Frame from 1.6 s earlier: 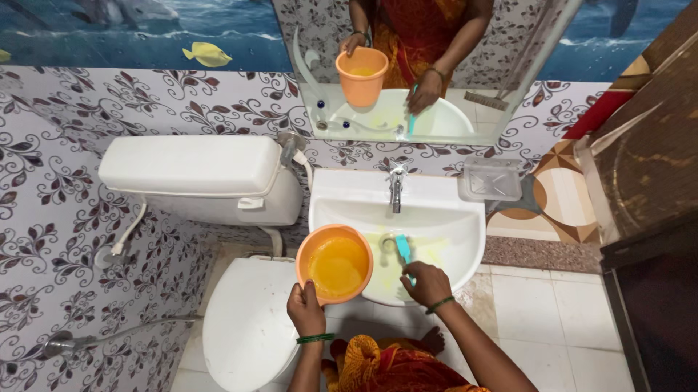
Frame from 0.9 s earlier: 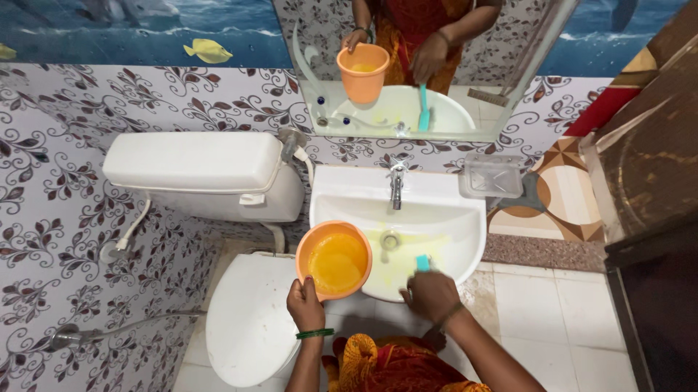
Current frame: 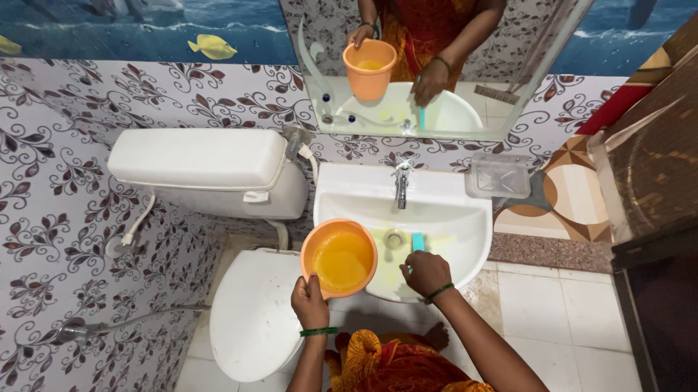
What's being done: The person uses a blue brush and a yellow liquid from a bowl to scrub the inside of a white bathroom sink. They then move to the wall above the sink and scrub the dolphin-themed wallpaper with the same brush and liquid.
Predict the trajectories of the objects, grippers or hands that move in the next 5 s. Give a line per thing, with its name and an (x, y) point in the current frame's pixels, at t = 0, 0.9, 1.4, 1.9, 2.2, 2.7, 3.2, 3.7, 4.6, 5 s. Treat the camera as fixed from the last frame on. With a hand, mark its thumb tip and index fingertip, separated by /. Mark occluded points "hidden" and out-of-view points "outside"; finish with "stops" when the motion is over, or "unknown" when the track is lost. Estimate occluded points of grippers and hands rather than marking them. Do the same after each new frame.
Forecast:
blue scrub brush: (418, 248) (415, 269) (401, 273) (391, 269) (386, 276) (387, 278) (396, 280) (418, 279) (417, 263) (427, 248)
right hand: (401, 268)/(411, 272) (404, 284)/(410, 283) (396, 284)/(399, 284) (385, 280)/(389, 280) (392, 277)/(393, 275) (391, 275)/(393, 274) (403, 280)/(406, 279) (411, 291)/(416, 290) (419, 272)/(421, 269) (429, 263)/(429, 261)

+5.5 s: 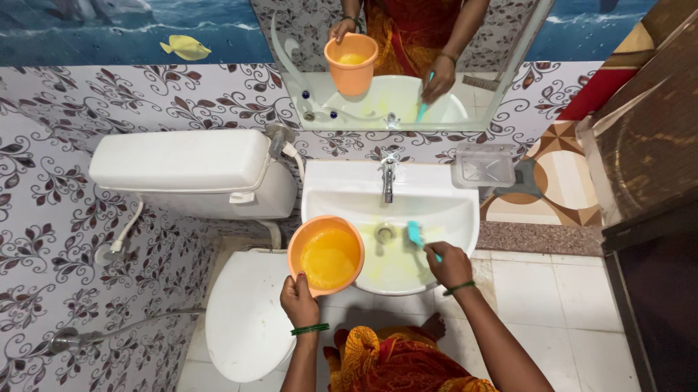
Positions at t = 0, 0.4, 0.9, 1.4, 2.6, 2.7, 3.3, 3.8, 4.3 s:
blue scrub brush: (421, 241) (417, 267) (413, 266) (411, 263) (406, 239) (403, 253) (413, 263) stops
right hand: (425, 249)/(425, 247) (416, 282)/(420, 288) (405, 284)/(410, 287) (402, 279)/(409, 284) (401, 259)/(404, 258) (398, 268)/(401, 268) (404, 285)/(412, 286) (406, 296)/(413, 298) (412, 282)/(418, 285)

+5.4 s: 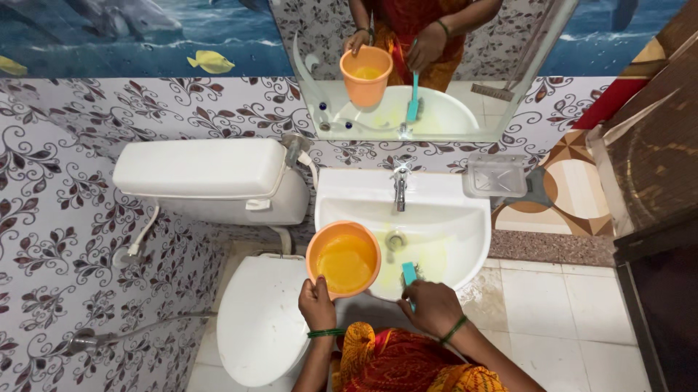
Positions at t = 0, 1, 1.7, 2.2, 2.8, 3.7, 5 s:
blue scrub brush: (410, 282) (399, 281) (384, 275) (384, 271) (390, 252) (410, 284) (418, 267)
right hand: (401, 304)/(409, 304) (394, 290)/(399, 292) (383, 278)/(387, 276) (383, 273)/(385, 269) (386, 267)/(389, 266) (404, 309)/(410, 307) (418, 282)/(418, 282)

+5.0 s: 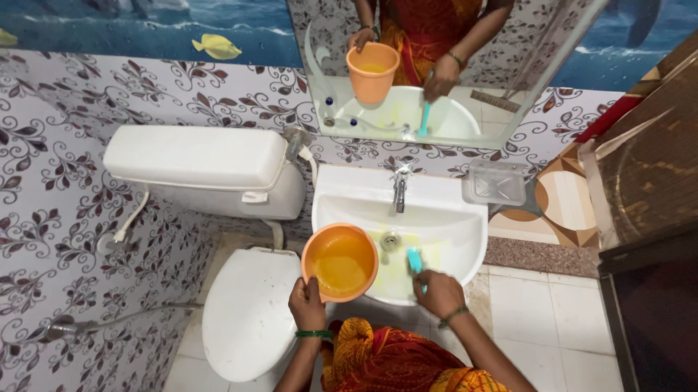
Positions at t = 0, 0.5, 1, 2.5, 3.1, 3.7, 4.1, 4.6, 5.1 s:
blue scrub brush: (418, 269) (418, 264) (419, 260) (418, 274) (419, 263) (413, 254) (408, 280) (407, 281) (399, 282)
right hand: (418, 285)/(417, 284) (415, 278)/(417, 278) (413, 275)/(416, 277) (418, 287)/(420, 284) (413, 279)/(415, 281) (406, 271)/(409, 273) (402, 300)/(405, 301) (393, 303)/(399, 304) (401, 290)/(402, 285)

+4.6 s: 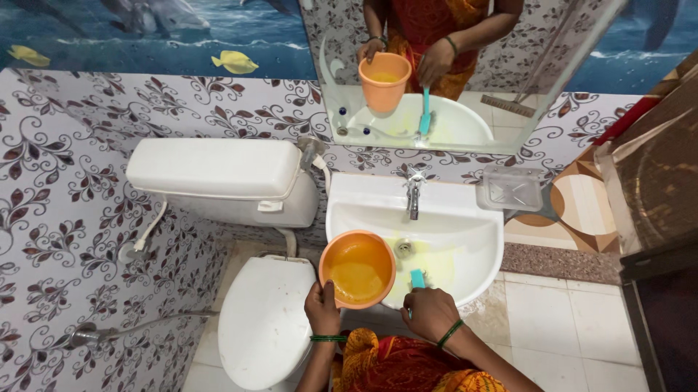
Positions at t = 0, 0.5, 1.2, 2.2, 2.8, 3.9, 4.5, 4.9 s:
blue scrub brush: (418, 286) (411, 287) (400, 265) (398, 278) (410, 263) (434, 267) (435, 287) (430, 257)
right hand: (404, 308)/(410, 309) (412, 294)/(413, 290) (399, 275)/(400, 275) (394, 282)/(396, 280) (409, 278)/(409, 275) (432, 288)/(430, 283) (440, 300)/(441, 298) (430, 278)/(428, 273)

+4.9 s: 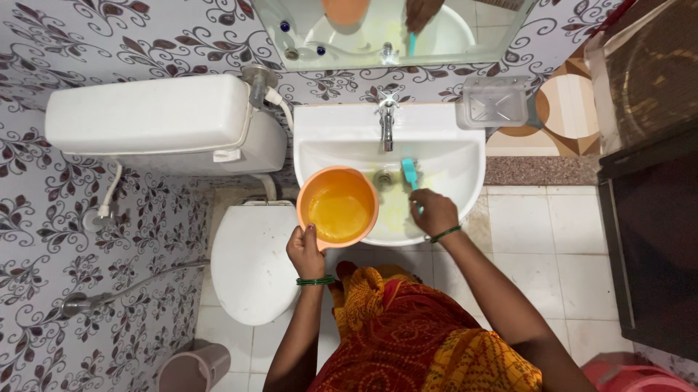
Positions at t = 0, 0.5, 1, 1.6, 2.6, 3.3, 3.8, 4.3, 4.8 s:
blue scrub brush: (413, 183) (425, 182) (388, 198) (388, 204) (410, 187) (411, 211) (402, 208) (397, 207) (391, 201)
right hand: (414, 205)/(411, 200) (419, 213)/(420, 209) (382, 200)/(381, 196) (385, 207)/(385, 204) (407, 200)/(409, 200) (407, 222)/(412, 226) (401, 213)/(404, 214) (398, 213)/(397, 212) (392, 199)/(392, 199)

